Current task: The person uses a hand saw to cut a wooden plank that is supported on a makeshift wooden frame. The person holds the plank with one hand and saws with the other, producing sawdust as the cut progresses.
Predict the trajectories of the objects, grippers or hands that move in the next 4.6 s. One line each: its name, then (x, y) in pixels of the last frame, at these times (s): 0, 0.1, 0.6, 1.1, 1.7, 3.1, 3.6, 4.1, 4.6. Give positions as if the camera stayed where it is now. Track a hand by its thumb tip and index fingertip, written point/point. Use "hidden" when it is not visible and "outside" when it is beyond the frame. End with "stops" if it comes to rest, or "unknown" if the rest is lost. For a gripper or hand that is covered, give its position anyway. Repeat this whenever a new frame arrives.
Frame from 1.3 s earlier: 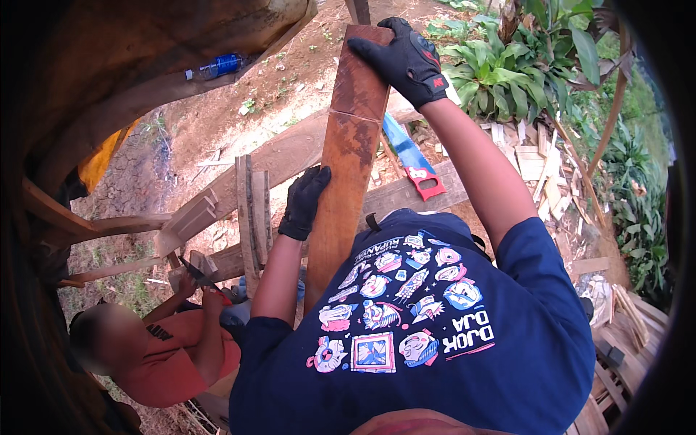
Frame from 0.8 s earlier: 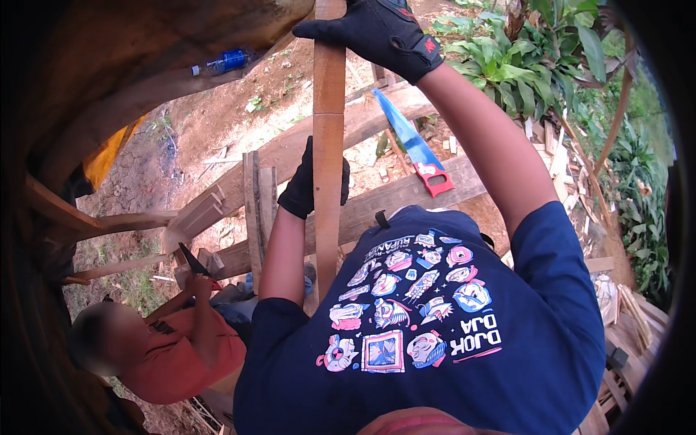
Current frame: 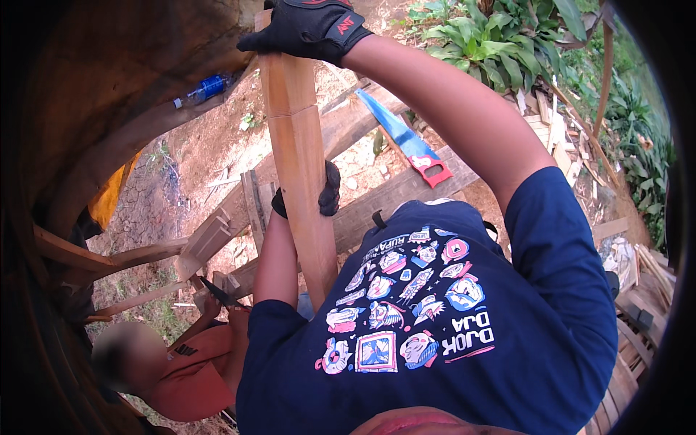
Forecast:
orange-brown wooden plank: (301, 174) (300, 175) (318, 181) (346, 185) (370, 215) (412, 207) (379, 207) (443, 167) (449, 165)
hand saw with red handle: (407, 141) (407, 141) (407, 141) (407, 141) (395, 132) (496, 178) (471, 194) (561, 162) (583, 126)
left hand: (308, 158)/(328, 177) (308, 158)/(327, 178) (323, 163)/(338, 183) (329, 164)/(352, 174) (361, 190)/(360, 195) (409, 196)/(406, 190) (418, 217)/(416, 191) (437, 187)/(430, 167) (478, 164)/(472, 149)
right hand: (249, 40)/(282, 14) (250, 41)/(282, 14) (287, 52)/(320, 28) (431, 171)/(424, 145) (432, 190)/(423, 174) (491, 235)/(498, 212) (475, 231)/(482, 212) (544, 214)/(557, 201) (575, 176)/(574, 165)

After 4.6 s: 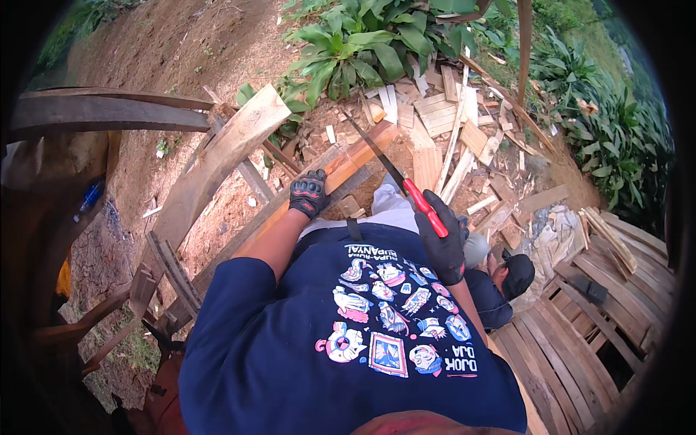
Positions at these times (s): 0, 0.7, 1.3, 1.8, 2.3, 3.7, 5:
orange-brown wooden plank: (294, 204) (309, 205) (308, 199) (307, 206) (305, 209) (308, 207) (301, 212)
hand saw with red handle: (400, 179) (392, 169) (369, 165) (344, 123) (338, 120) (358, 138) (344, 129)
left hand: (328, 194)/(321, 179) (351, 188)/(343, 168) (351, 186)/(347, 161) (350, 190)/(349, 166) (350, 189)/(350, 167) (352, 190)/(353, 167) (350, 191)/(353, 172)
right hand: (418, 219)/(426, 198) (408, 209)/(414, 180) (393, 210)/(398, 182) (371, 142)/(374, 129) (357, 143)/(359, 131) (402, 169)/(403, 151) (352, 136)/(354, 132)

